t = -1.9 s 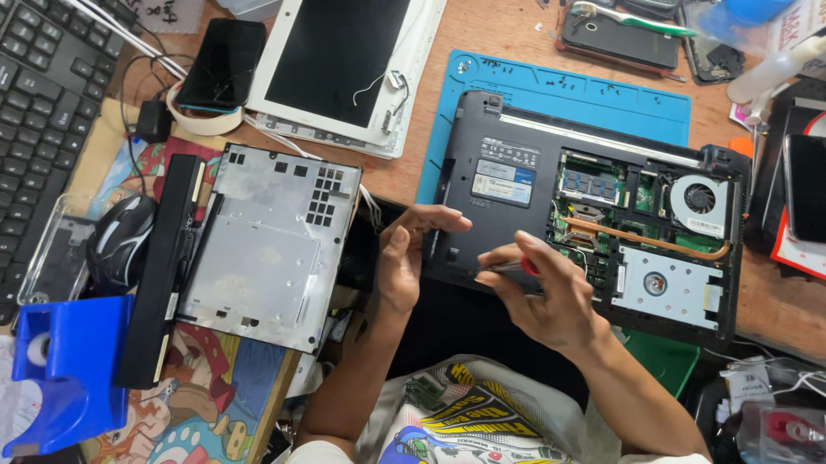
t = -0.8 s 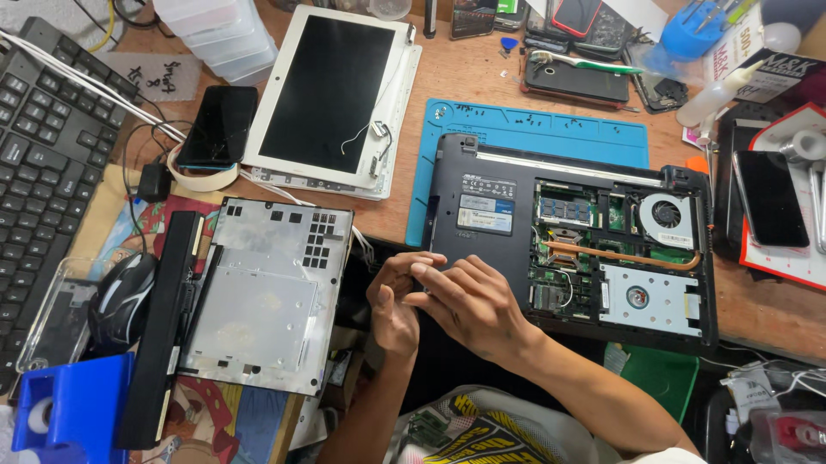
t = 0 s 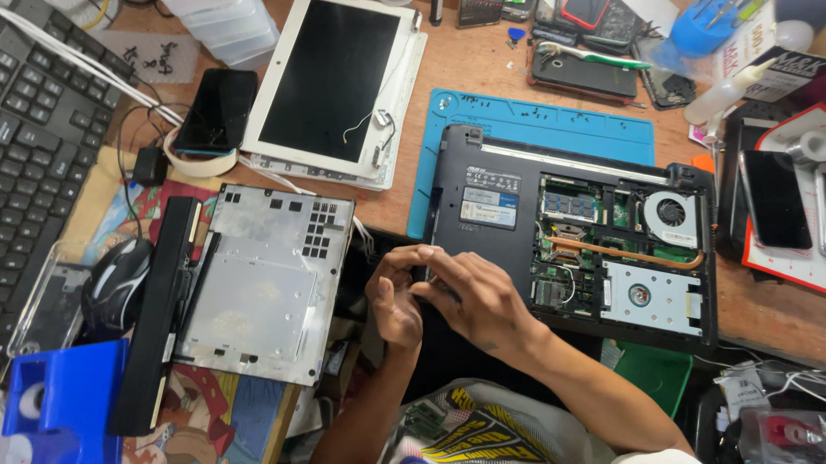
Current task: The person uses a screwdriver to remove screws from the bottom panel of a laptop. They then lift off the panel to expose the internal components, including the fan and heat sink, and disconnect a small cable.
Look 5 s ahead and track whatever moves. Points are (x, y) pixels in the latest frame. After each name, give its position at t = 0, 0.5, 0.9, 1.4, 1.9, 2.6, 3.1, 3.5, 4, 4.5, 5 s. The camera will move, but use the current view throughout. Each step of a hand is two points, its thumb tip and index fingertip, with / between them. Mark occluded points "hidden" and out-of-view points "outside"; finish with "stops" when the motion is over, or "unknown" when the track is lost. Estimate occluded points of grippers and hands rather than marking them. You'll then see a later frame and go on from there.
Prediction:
silver precision screwdriver with red cap: hidden (440, 275) (427, 286) hidden hidden hidden (429, 298) (430, 300) (434, 296) stops
left hand: (381, 279)/(422, 256) (377, 280)/(421, 260) (376, 281)/(426, 261) (381, 277)/(429, 255) (403, 283)/(418, 266) (420, 302)/(431, 281) (432, 305)/(431, 279) stops
right hand: (419, 293)/(429, 248) (434, 290)/(441, 245) (425, 303)/(423, 264) (432, 302)/(414, 272) (431, 307)/(425, 278) (429, 302)/(429, 269) (429, 305)/(423, 276) (430, 305)/(425, 285) (433, 301)/(427, 277) (435, 297)/(432, 272) (433, 304)/(432, 278)

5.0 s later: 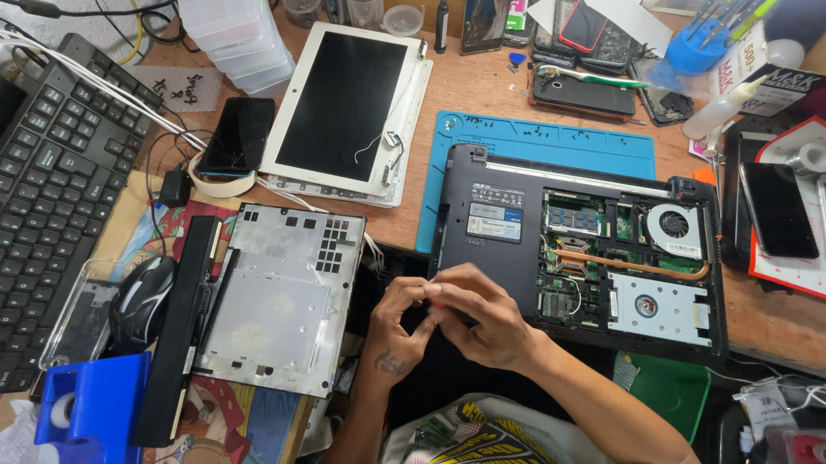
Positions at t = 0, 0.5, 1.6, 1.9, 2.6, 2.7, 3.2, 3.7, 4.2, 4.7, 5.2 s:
silver precision screwdriver with red cap: (435, 305) (435, 308) (437, 307) (437, 302) (444, 289) (450, 287) (445, 292) (444, 293) (444, 293) (448, 289) (477, 276)
left hand: (440, 317)/(437, 292) (443, 317)/(440, 291) (443, 316)/(439, 290) (443, 316)/(439, 286) (412, 315)/(423, 284) (415, 313)/(422, 286) (415, 317)/(424, 291) (417, 319)/(425, 292) (417, 319)/(425, 292) (425, 316)/(427, 291) (445, 302)/(439, 287)
right hand: (436, 315)/(433, 289) (433, 315)/(429, 292) (436, 316)/(431, 292) (440, 309)/(438, 282) (448, 302)/(445, 268) (453, 300)/(452, 263) (448, 303)/(444, 270) (448, 305)/(441, 273) (441, 305)/(440, 276) (452, 299)/(450, 266) (477, 286)/(494, 249)

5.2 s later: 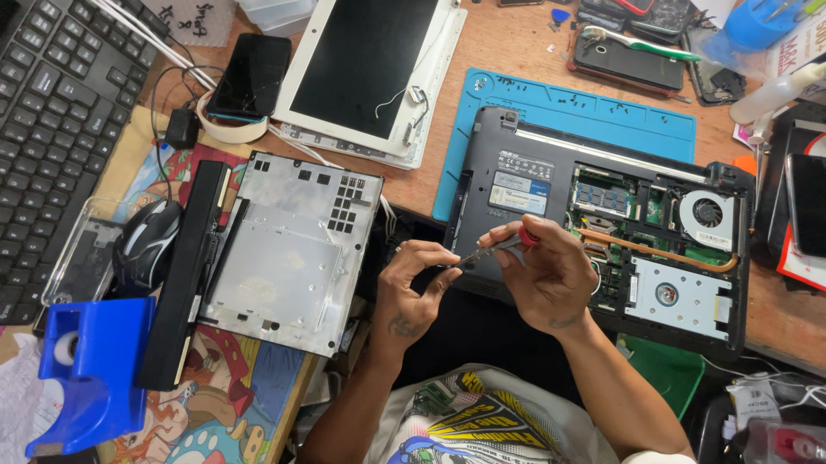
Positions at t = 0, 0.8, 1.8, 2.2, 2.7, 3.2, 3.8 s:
silver precision screwdriver with red cap: (499, 247) (722, 241) outside outside outside outside outside
left hand: (460, 273)/(455, 257) (575, 200)/(555, 192) (633, 107)/(652, 99) (628, 113)/(647, 109) (643, 119)/(646, 109) (636, 109)/(645, 103) (655, 117)/(658, 117)
right hand: (497, 258)/(523, 220) (714, 245)/(800, 231) outside outside outside outside outside

